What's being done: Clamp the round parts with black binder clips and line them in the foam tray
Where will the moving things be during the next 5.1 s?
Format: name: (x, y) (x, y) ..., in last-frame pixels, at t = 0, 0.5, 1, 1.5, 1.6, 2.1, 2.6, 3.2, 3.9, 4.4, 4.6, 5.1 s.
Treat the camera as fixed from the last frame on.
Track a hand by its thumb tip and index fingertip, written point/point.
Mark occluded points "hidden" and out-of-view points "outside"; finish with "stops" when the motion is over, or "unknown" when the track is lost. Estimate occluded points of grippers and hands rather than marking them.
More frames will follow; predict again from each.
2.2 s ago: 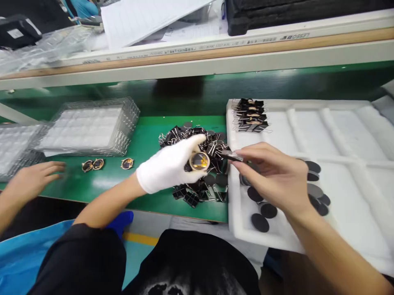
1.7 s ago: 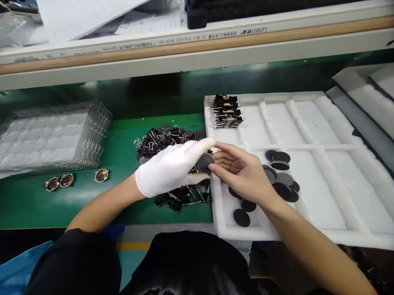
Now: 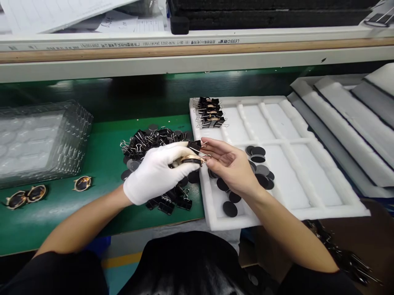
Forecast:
gold watch case: (191, 161) (182, 146) (184, 151) (183, 152) (183, 152) (173, 146) (182, 146) (167, 139) (157, 166) (160, 177) (156, 179) (156, 186)
black round pad: (191, 162) (182, 147) (184, 151) (183, 153) (183, 153) (173, 148) hidden hidden (157, 165) (160, 177) (156, 178) (156, 186)
black binder clip: (195, 147) (201, 147) (198, 154) (195, 155) (195, 155) (183, 147) (189, 162) (172, 134) (164, 151) (164, 153) (161, 149) (165, 157)
black binder clip: hidden hidden hidden hidden hidden hidden (202, 194) (194, 159) (186, 154) (210, 159) (216, 165) (219, 186)
black binder clip: hidden hidden hidden hidden hidden hidden hidden hidden hidden (185, 152) (184, 149) (190, 169)
left hand: (196, 162)/(198, 163) (188, 144)/(186, 145) (190, 151)/(184, 155) (190, 155)/(180, 159) (189, 155)/(179, 159) (186, 154)/(187, 147) (172, 167)/(173, 166) (175, 138)/(161, 121) (167, 134)/(178, 143) (185, 156)/(164, 165) (183, 153)/(159, 161) (186, 168)/(177, 174)
right hand: (203, 160)/(201, 140) (211, 147)/(207, 143) (204, 153)/(203, 148) (201, 155)/(201, 152) (201, 155)/(201, 152) (190, 177)/(192, 161) (200, 185)/(207, 190) (208, 154)/(207, 148) (202, 167)/(203, 146) (211, 154)/(208, 159) (213, 159)/(211, 163) (211, 179)/(210, 184)

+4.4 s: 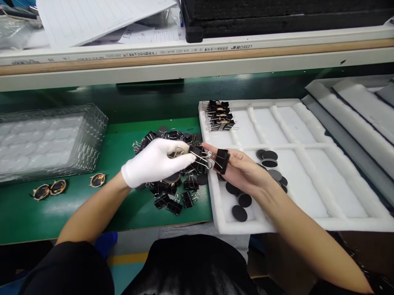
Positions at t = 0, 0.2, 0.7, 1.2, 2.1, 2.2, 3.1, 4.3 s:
gold watch case: (172, 176) (169, 177) (168, 184) (175, 178) (187, 169) (188, 170) (186, 142) (230, 122)
black round pad: (172, 176) (169, 176) (168, 184) hidden hidden hidden hidden hidden
black binder clip: (177, 153) (174, 150) (177, 158) (179, 158) hidden hidden (177, 139) (221, 123)
black binder clip: (222, 161) (227, 167) (230, 187) (223, 147) (199, 165) (199, 167) (199, 153) (235, 127)
black binder clip: (196, 153) (196, 150) (201, 169) (196, 163) hidden hidden hidden hidden
left hand: (196, 157)/(176, 165) (195, 154)/(172, 161) (197, 168)/(188, 174) (190, 162)/(180, 170) (203, 175)/(186, 177) (202, 176)/(185, 178) (197, 142)/(184, 132) (230, 131)/(225, 126)
right hand: (222, 155)/(219, 160) (225, 161)/(221, 164) (222, 180)/(221, 186) (230, 142)/(224, 147) (208, 180)/(199, 157) (207, 183)/(196, 159) (208, 162)/(206, 155) (282, 132)/(277, 112)

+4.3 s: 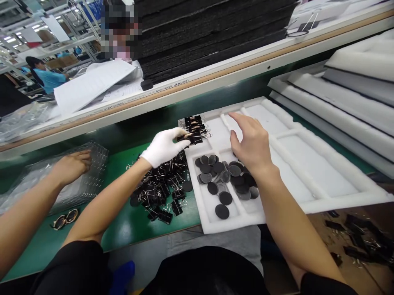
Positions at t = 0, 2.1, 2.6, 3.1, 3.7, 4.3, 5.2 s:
gold watch case: (190, 136) (198, 141) stops
black binder clip: (184, 138) (194, 145) stops
gold watch case: hidden (115, 197) (121, 184) (168, 171) (133, 158) (146, 177) (146, 165)
black round pad: hidden hidden (177, 177) (181, 173) (154, 154) (171, 178) (164, 165)
black binder clip: hidden hidden hidden hidden (176, 189) (172, 165) (179, 164)
left hand: (191, 142)/(190, 139) (126, 200)/(119, 193) (134, 187)/(124, 180) (182, 181)/(178, 164) (152, 149)/(154, 153) (173, 175)/(173, 178) (166, 161)/(167, 165)

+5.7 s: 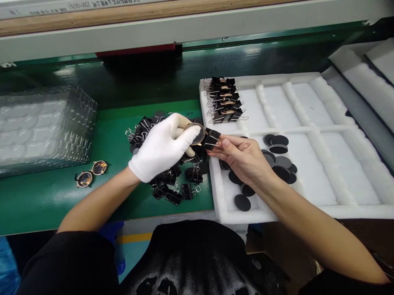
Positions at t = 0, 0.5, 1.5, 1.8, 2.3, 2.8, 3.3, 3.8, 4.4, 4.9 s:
gold watch case: (195, 133) (197, 136) (173, 125) (196, 131) (214, 149) (210, 157) (199, 135) (200, 143) (198, 143) (214, 142)
black round pad: (195, 134) (197, 138) (173, 125) (196, 132) (213, 151) (209, 160) (199, 136) (199, 144) (197, 145) hidden
black binder clip: (211, 138) (208, 140) (191, 126) (179, 134) (194, 147) (189, 156) (184, 132) (185, 138) (184, 142) (199, 144)
black binder clip: hidden hidden (209, 154) (231, 138) (223, 133) (212, 142) (220, 137) (214, 143) (211, 146) (227, 137)
left hand: (201, 127)/(192, 132) (203, 131)/(195, 136) (194, 136)/(181, 125) (199, 143)/(195, 138) (212, 160)/(215, 150) (207, 163)/(212, 158) (199, 137)/(195, 136) (201, 146)/(204, 139) (201, 148)/(204, 142) (210, 134)/(209, 134)
right hand: (220, 140)/(214, 137) (217, 141)/(211, 140) (215, 149)/(216, 155) (234, 126)/(229, 124) (231, 137)/(230, 118) (218, 152)/(218, 131) (233, 135)/(227, 132) (225, 138)/(219, 138) (221, 140)/(214, 143) (241, 141)/(240, 127)

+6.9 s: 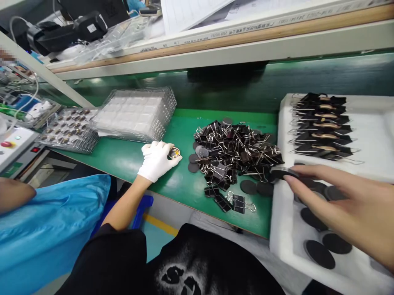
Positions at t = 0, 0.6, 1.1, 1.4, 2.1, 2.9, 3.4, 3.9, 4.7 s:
gold watch case: (174, 153) (272, 166) (273, 121) (267, 123) (272, 161) (271, 148) (265, 156) (262, 158) (261, 129)
black round pad: (284, 174) (282, 167) (277, 122) (272, 124) (277, 163) (276, 148) (269, 157) (266, 159) (264, 128)
black binder clip: (239, 203) (239, 203) (239, 203) (258, 188) (286, 153) (299, 156) (286, 160) (279, 162) (262, 114)
left hand: (180, 156)/(172, 148) (287, 172)/(283, 150) (283, 117)/(272, 119) (280, 117)/(280, 118) (290, 166)/(287, 162) (286, 151)/(282, 147) (275, 162)/(279, 153) (272, 165)/(275, 157) (280, 117)/(273, 119)
right hand: (290, 178)/(291, 173) (304, 179)/(298, 159) (260, 190)/(269, 186) (276, 186)/(274, 192) (299, 166)/(304, 146) (324, 154)/(314, 150) (307, 157)/(300, 154) (297, 158)/(294, 156) (290, 161)/(292, 161)

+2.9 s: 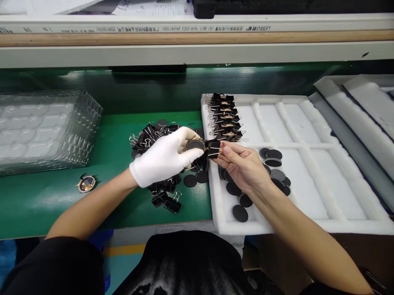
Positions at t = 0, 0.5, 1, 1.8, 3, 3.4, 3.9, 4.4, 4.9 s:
gold watch case: (195, 147) (194, 153) (193, 155) (178, 134) (188, 137) (188, 138) (194, 149) (185, 137) (192, 148)
black round pad: (195, 147) (194, 155) (193, 157) (178, 134) (188, 137) hidden hidden hidden (193, 148)
black binder clip: (213, 149) (207, 154) (204, 157) (177, 119) (173, 125) (179, 133) (186, 148) (174, 133) (178, 138)
black binder clip: hidden hidden hidden (200, 149) (197, 159) (202, 152) (206, 152) (201, 156) (198, 160)
left hand: (201, 149)/(199, 146) (198, 159)/(201, 149) (198, 162)/(200, 153) (185, 123)/(183, 124) (190, 111)/(194, 117) (202, 130)/(194, 124) (206, 152)/(202, 142) (206, 135)/(199, 129) (196, 122)/(193, 129)
right hand: (222, 146)/(219, 143) (214, 150)/(213, 147) (210, 153)/(210, 150) (207, 156)/(208, 155) (203, 164)/(201, 152) (210, 156)/(206, 148) (207, 165)/(205, 147) (201, 171)/(200, 161) (198, 173)/(197, 169)

